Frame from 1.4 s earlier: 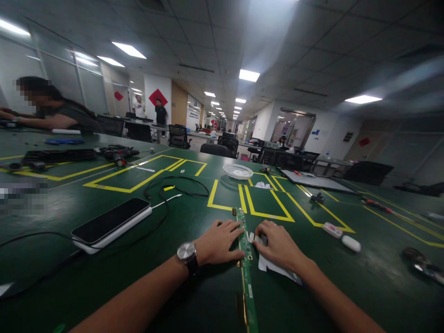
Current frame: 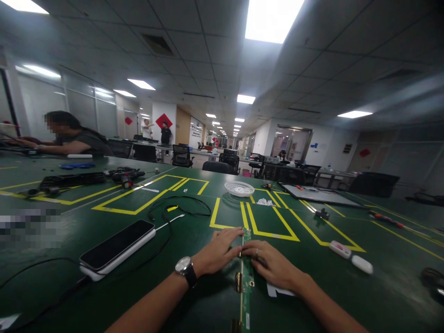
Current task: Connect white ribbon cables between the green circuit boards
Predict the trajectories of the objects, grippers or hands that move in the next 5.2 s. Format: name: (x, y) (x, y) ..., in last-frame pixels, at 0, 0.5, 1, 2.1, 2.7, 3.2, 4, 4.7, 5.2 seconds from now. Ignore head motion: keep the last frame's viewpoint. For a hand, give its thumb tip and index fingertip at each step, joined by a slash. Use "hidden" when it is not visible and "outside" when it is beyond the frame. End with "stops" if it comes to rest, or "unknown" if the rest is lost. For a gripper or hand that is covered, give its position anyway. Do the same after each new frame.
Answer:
long green circuit board: (246, 280) (247, 252) (251, 250) (276, 291) (279, 298) (274, 297) (270, 293) (253, 276) (254, 276)
white ribbon cable: (276, 290) (282, 272) (285, 277) (295, 283) (276, 278) (273, 269) (288, 255) (283, 268) (283, 271)
left hand: (242, 248)/(246, 234) (244, 250)/(246, 237) (244, 251)/(246, 239) (251, 274)/(255, 258) (248, 274)/(255, 266) (247, 273)/(255, 265) (244, 255)/(252, 249) (239, 249)/(245, 247) (240, 254)/(247, 250)
right hand: (255, 262)/(241, 255) (268, 239)/(264, 237) (270, 242)/(265, 237) (277, 256)/(274, 252) (262, 256)/(256, 251) (258, 254)/(251, 250) (261, 250)/(247, 249) (275, 245)/(267, 244) (275, 249)/(267, 241)

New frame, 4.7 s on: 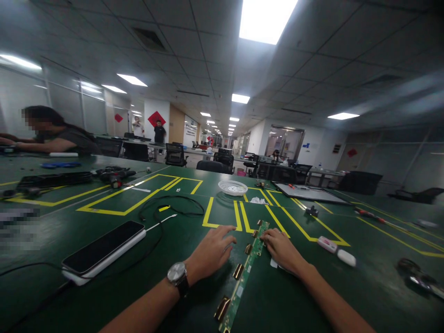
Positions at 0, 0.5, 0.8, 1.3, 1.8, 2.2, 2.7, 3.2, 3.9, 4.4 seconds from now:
long green circuit board: (245, 273) (245, 273) (245, 272) (245, 274) (247, 286) (247, 288) (247, 287) (242, 290) (241, 280) (233, 267)
white ribbon cable: (274, 264) (273, 266) (274, 270) (281, 273) (289, 275) (271, 275) (260, 274) (262, 274) (263, 276) (263, 265)
left hand: (230, 247)/(237, 245) (232, 252)/(239, 248) (233, 258)/(240, 252) (236, 259)/(242, 252) (241, 271)/(242, 251) (242, 273)/(243, 254) (241, 273)/(244, 255) (239, 273)/(244, 257) (234, 248)/(239, 240) (234, 251)/(238, 244)
right hand: (266, 242)/(259, 241) (266, 246)/(259, 238) (265, 247)/(259, 237) (255, 248)/(248, 238) (271, 251)/(268, 245) (257, 254)/(256, 251) (249, 253)/(248, 250) (248, 253)/(245, 250) (244, 252)/(233, 249) (253, 238)/(248, 236)

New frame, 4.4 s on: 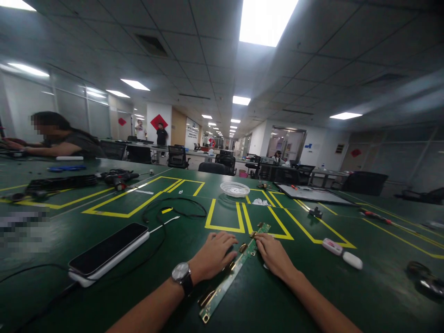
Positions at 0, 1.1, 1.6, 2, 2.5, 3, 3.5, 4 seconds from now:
long green circuit board: (236, 269) (237, 267) (237, 267) (243, 266) (252, 280) (253, 288) (254, 288) (250, 287)
white ribbon cable: (266, 267) (268, 265) (277, 274) (277, 277) (287, 277) (275, 279) (269, 282) (271, 281)
left hand: (237, 254)/(240, 246) (238, 256)/(240, 251) (238, 256)/(240, 250) (238, 258)/(239, 247) (241, 270)/(244, 247) (243, 269)/(247, 259) (244, 269)/(247, 259) (242, 268)/(250, 263)
right hand: (256, 240)/(251, 238) (256, 241)/(250, 236) (259, 248)/(253, 238) (254, 246)/(246, 242) (266, 250)/(259, 243) (263, 256)/(256, 251) (254, 258)/(249, 249) (256, 261)/(245, 246)

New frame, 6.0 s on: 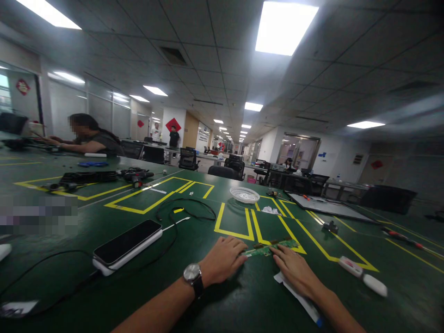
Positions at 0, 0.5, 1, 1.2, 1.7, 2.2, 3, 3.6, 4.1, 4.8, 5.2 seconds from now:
long green circuit board: (251, 253) (252, 289) (252, 297) (253, 297) (251, 300) (247, 294) (240, 266) (245, 262) (245, 286) (253, 303) (253, 303)
white ribbon cable: (297, 296) (310, 314) (283, 292) (273, 290) (271, 291) (272, 287) (272, 276) (275, 283) (278, 287) (283, 292) (272, 293)
left hand: (248, 258)/(250, 252) (249, 271)/(253, 255) (252, 281)/(254, 260) (252, 281)/(255, 261) (252, 281)/(257, 260) (250, 280)/(256, 254) (242, 247)/(245, 236) (247, 264)/(251, 255) (245, 262)/(249, 253) (249, 278)/(252, 259) (250, 278)/(252, 259)
right hand: (275, 255)/(269, 247) (263, 267)/(252, 255) (271, 267)/(265, 264) (262, 266)/(259, 263) (258, 264)/(254, 260) (258, 265)/(254, 260) (269, 253)/(263, 247) (268, 257)/(264, 247) (260, 263)/(254, 252) (271, 267)/(267, 266) (260, 266)/(256, 263)

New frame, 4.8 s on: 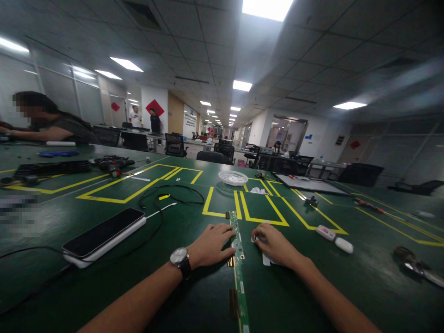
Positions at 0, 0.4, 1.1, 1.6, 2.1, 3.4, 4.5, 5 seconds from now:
long green circuit board: (239, 272) (240, 273) (237, 273) (237, 264) (230, 248) (237, 262) (239, 271) (239, 272)
white ribbon cable: (267, 260) (258, 262) (259, 261) (258, 262) (259, 248) (267, 234) (262, 258) (260, 258)
left hand: (236, 251)/(239, 235) (237, 251)/(239, 235) (237, 251)/(243, 237) (234, 234)/(239, 224) (233, 234)/(237, 223) (237, 247)/(239, 231) (240, 255)/(244, 237) (240, 255)/(243, 236)
right hand: (257, 240)/(253, 240) (246, 240)/(243, 238) (246, 242)/(242, 239) (243, 239)/(232, 235) (254, 228)/(248, 223) (241, 246)/(236, 235) (252, 238)/(249, 235) (250, 238)/(248, 237)

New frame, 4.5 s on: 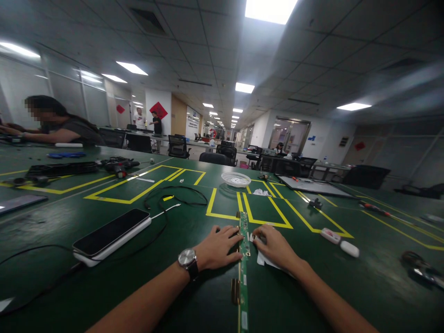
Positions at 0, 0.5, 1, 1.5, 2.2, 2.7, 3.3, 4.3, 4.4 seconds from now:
long green circuit board: (243, 273) (243, 274) (240, 275) (241, 271) (242, 260) stops
left hand: (244, 257)/(247, 238) (244, 257)/(247, 238) (243, 256)/(247, 239) (243, 257)/(248, 239) (238, 237)/(245, 228) (243, 244)/(248, 234) stops
right hand: (255, 240)/(253, 237) (254, 240)/(251, 239) (253, 240)/(248, 226) (253, 239)/(248, 229) (259, 228)/(251, 221) (261, 229)/(255, 228) (262, 230)/(255, 226) (269, 232)/(255, 226) (268, 232)/(255, 227)

